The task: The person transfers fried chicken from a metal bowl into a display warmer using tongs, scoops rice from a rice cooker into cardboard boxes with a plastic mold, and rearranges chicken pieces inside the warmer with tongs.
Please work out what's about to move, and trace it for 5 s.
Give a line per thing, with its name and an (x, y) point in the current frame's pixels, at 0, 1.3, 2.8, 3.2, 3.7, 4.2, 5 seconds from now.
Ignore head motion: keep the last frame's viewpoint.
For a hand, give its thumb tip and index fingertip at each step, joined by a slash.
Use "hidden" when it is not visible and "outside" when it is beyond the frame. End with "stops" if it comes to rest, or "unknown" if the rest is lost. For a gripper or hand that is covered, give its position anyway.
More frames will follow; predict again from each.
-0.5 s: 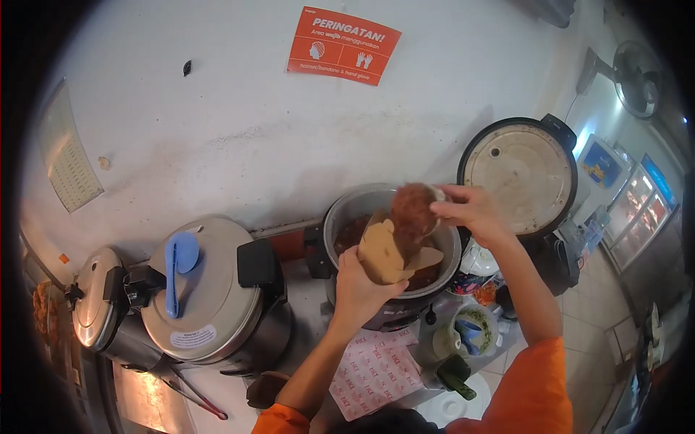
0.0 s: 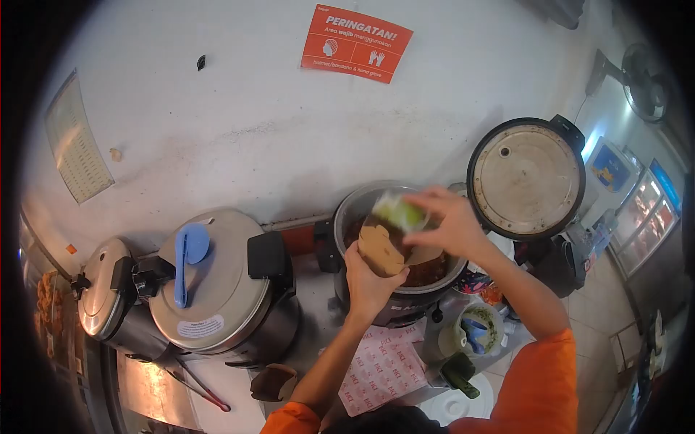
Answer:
open cardboard takeaway box: (391, 247) (264, 431) hidden hidden hidden hidden hidden
green plastic rice mold: (400, 212) (367, 360) stops
left hand: (404, 271)/(362, 241) outside unknown
right hand: (415, 236)/(410, 199) (387, 361)/(395, 349) unknown

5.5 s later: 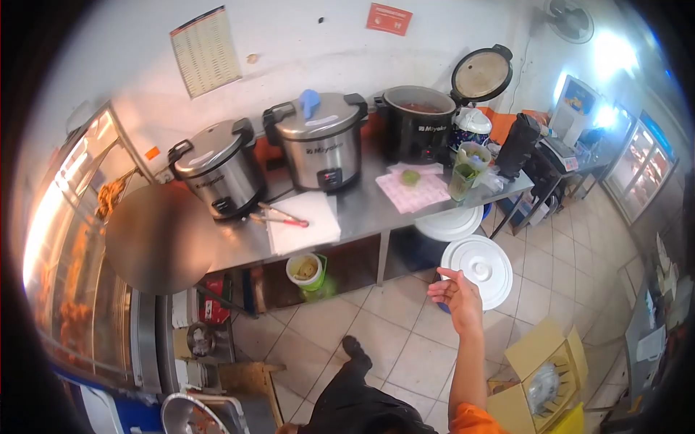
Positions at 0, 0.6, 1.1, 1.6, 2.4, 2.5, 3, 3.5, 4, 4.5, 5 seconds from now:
black rice cooker lid: (481, 74) (481, 74) (469, 64) (410, 77) hidden hidden hidden hidden hidden hidden hidden
metal tongs with red handle: (280, 217) (280, 217) (280, 217) (280, 217) (279, 209) (274, 211) (250, 227) (138, 214) (118, 198) (106, 178) (104, 177)
small fried chicken scrap: hidden hidden hidden hidden hidden hidden hidden (190, 432) (101, 269) hidden hidden
left hand: (305, 417)/(307, 420) (346, 260)/(341, 260) (369, 313)/(368, 319) (378, 312)/(375, 321) (305, 381)/(307, 387) (273, 389)/(273, 394) (208, 417)/(200, 419) (189, 422)/(188, 424) (98, 270)/(100, 271) (91, 185)/(96, 180) (84, 204)/(93, 189)
right hand: (463, 271)/(441, 272) (523, 100)/(520, 100) (490, 63)/(501, 63) (418, 80)/(413, 64) (299, 212)/(303, 201) (297, 214)/(304, 207) (276, 234)/(274, 224) (157, 223)/(158, 217) (130, 207)/(133, 202) (112, 183)/(115, 184) (112, 179)/(112, 176)

